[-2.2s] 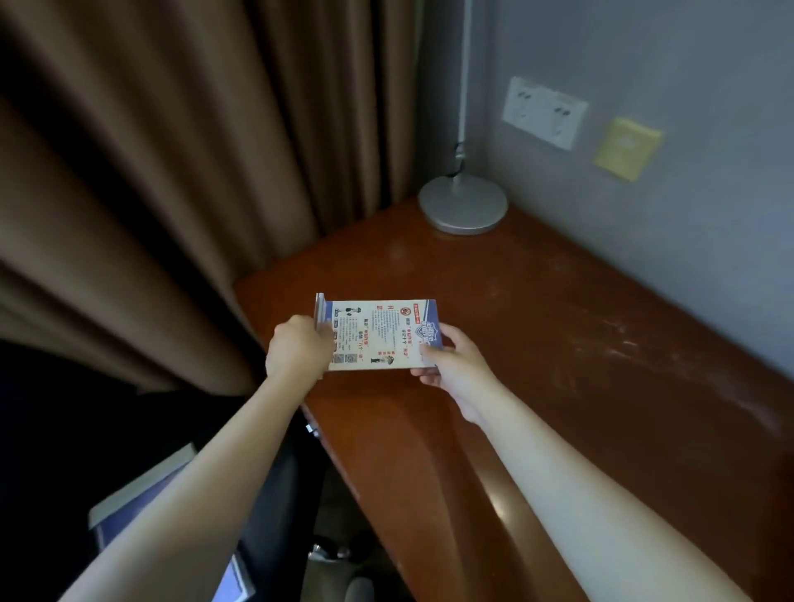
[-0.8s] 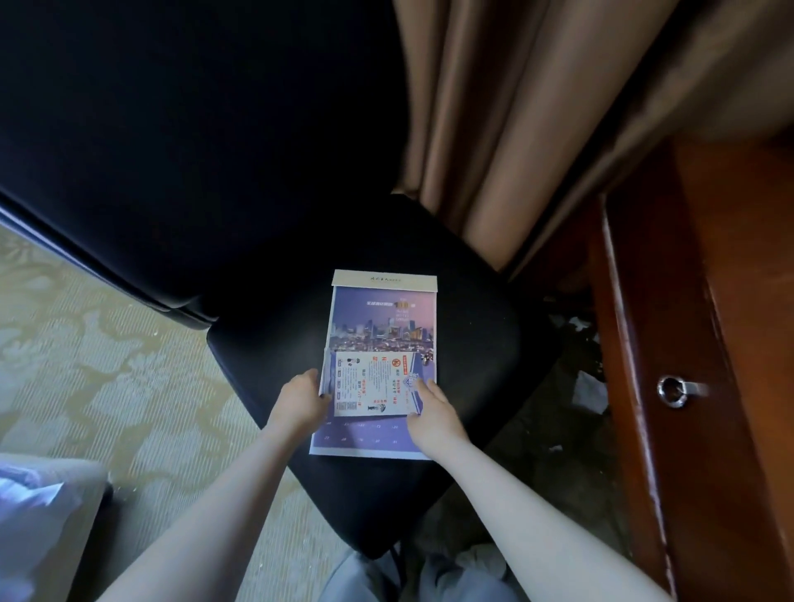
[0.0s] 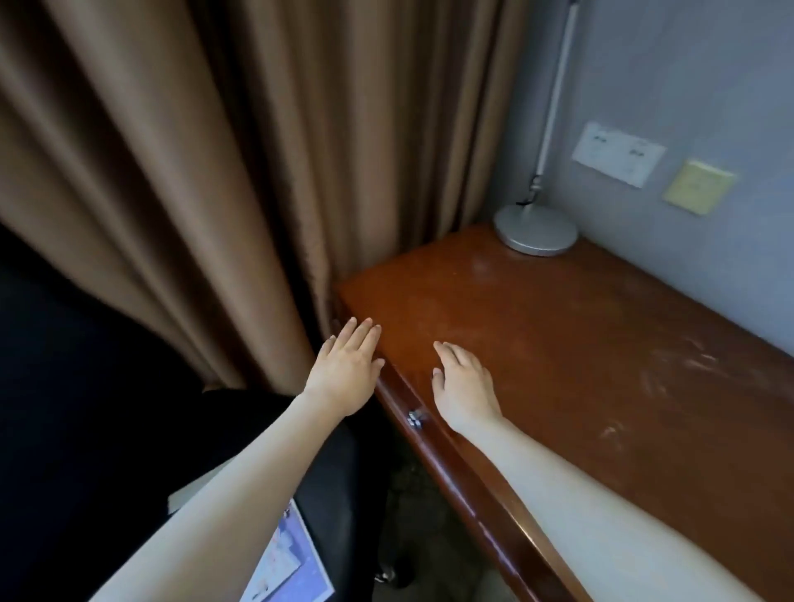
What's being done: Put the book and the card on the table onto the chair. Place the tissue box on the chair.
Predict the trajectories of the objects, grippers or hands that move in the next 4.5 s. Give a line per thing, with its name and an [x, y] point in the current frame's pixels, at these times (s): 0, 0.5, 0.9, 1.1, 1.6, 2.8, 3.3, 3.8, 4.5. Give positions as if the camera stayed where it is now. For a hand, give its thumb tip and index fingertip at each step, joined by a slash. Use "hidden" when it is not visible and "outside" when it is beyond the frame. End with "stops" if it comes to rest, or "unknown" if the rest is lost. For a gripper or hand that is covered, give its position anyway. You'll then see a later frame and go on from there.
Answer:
left hand: [383, 351]/[377, 313] [641, 401]/[640, 356] outside outside outside outside outside outside outside
right hand: [436, 363]/[436, 335] [750, 445]/[761, 407] outside outside outside outside outside outside outside

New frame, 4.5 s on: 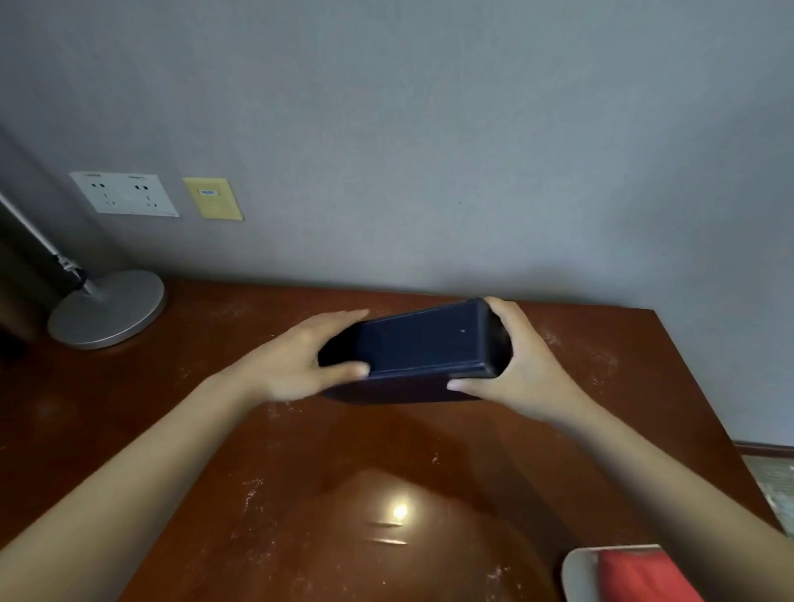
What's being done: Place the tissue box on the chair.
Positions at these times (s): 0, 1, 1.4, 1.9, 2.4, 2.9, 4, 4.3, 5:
dark blue tissue box: [413, 353] [415, 345] [400, 349] [415, 352] [420, 390] [422, 449] [399, 449] [200, 569] hidden
left hand: [379, 370]/[373, 305] [355, 276]/[366, 307] [358, 278]/[316, 243] [386, 289]/[334, 224] [458, 290]/[435, 218] [368, 272]/[358, 267] [343, 406]/[334, 380] [114, 576]/[110, 548] unknown
right hand: [443, 381]/[463, 299] [420, 413]/[426, 363] [425, 332]/[419, 265] [428, 309]/[464, 240] [455, 307]/[465, 301] [425, 359]/[437, 339] [429, 372]/[406, 378] [300, 525]/[295, 509] outside

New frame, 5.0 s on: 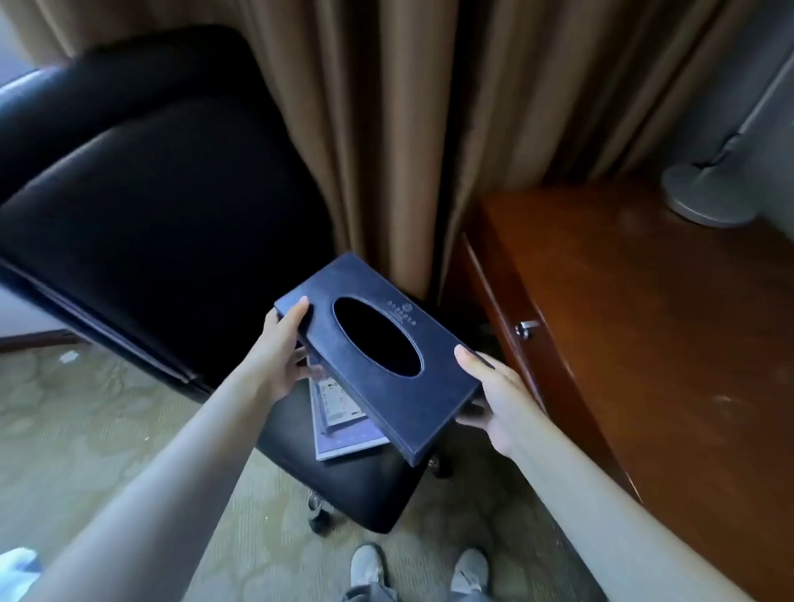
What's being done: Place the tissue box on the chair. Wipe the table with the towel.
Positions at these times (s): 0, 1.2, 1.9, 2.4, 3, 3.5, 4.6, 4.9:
dark blue tissue box: [378, 351] [357, 389] [362, 390] [365, 384] [369, 369] stops
left hand: [311, 300]/[312, 304] [302, 367]/[296, 377] [307, 383]/[290, 386] [336, 352]/[323, 332] [380, 317]/[376, 292] [512, 335]/[521, 315] outside outside
right hand: [453, 351]/[448, 354] [402, 364]/[414, 365] [399, 363]/[417, 341] [399, 366]/[403, 339] [450, 333]/[458, 304] [610, 383]/[632, 352] outside outside

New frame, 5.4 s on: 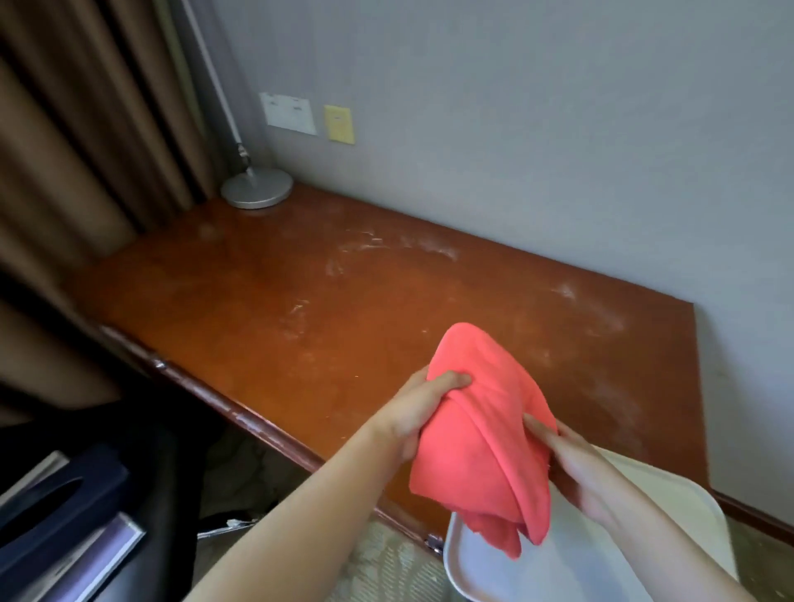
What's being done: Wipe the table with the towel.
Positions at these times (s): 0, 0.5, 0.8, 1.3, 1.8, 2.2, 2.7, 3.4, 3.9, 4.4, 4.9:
coral pink towel: [481, 434] [281, 336] [201, 298] [142, 244] [135, 268] [139, 275] [151, 294] [158, 266] [195, 251] [205, 259] [207, 238]
left hand: [476, 379]/[470, 373] [255, 286]/[252, 287] [167, 258]/[176, 263] [95, 223]/[97, 234] [103, 264]/[76, 255] [107, 257]/[110, 264] [134, 297]/[138, 309] [139, 256]/[139, 270] [171, 229]/[174, 237] [186, 250]/[190, 260] [184, 216]/[185, 214]
right hand: [515, 415]/[508, 409] [292, 320]/[306, 314] [222, 273]/[233, 266] [150, 205]/[165, 204] [116, 247]/[110, 227] [113, 260]/[109, 255] [116, 267]/[119, 273] [126, 242]/[124, 238] [177, 230]/[181, 224] [182, 235]/[186, 228] [194, 215]/[202, 208]

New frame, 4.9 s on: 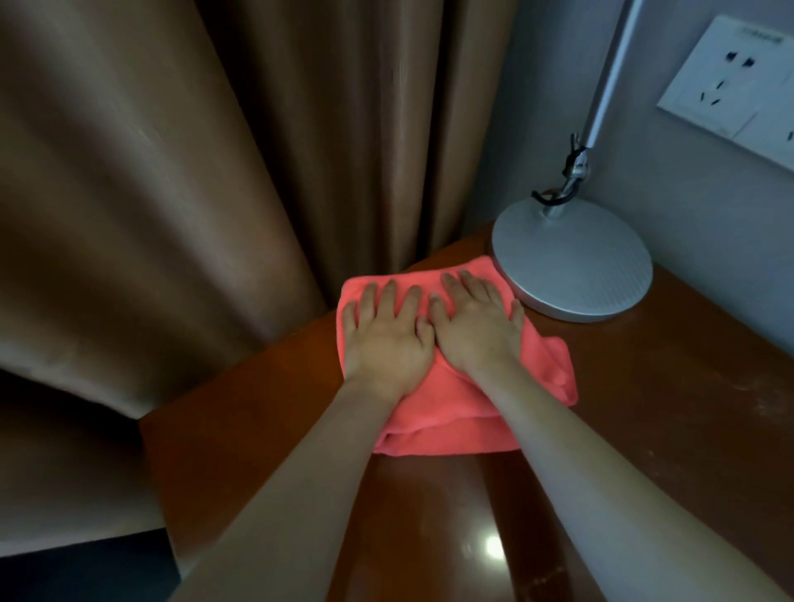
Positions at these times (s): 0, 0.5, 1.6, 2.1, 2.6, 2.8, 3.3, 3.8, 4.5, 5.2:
coral pink towel: [447, 360] [461, 411] outside outside [353, 506] [385, 456] [454, 392] [518, 429] [582, 580] outside
left hand: [424, 313]/[415, 279] [432, 366]/[425, 325] outside outside/[262, 543] [299, 480]/[267, 444] [343, 427]/[313, 388] [431, 343]/[409, 304] [503, 374]/[491, 327] [565, 530]/[547, 457] outside/[366, 575]
right hand: [435, 296]/[446, 268] [447, 342]/[459, 310] outside/[407, 555] [309, 555]/[315, 481] [310, 421]/[307, 376] [358, 374]/[361, 336] [450, 313]/[466, 282] [532, 351]/[555, 324] [600, 494]/[624, 445] outside/[435, 542]

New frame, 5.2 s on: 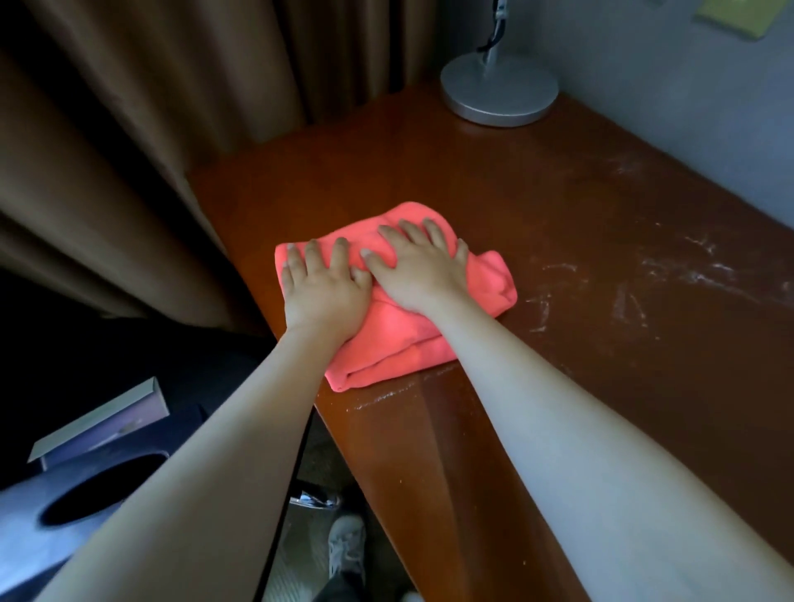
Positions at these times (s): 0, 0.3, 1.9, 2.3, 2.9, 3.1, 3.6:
coral pink towel: [387, 298] [386, 337] [440, 367] [470, 335] [515, 442] [539, 502] outside
left hand: [352, 262]/[337, 233] [347, 304]/[326, 277] unknown
right hand: [366, 247]/[381, 218] [361, 286]/[369, 251] [422, 295]/[427, 265] [478, 272]/[491, 247] [534, 377]/[551, 341] [563, 436]/[574, 390] [645, 586]/[635, 509]

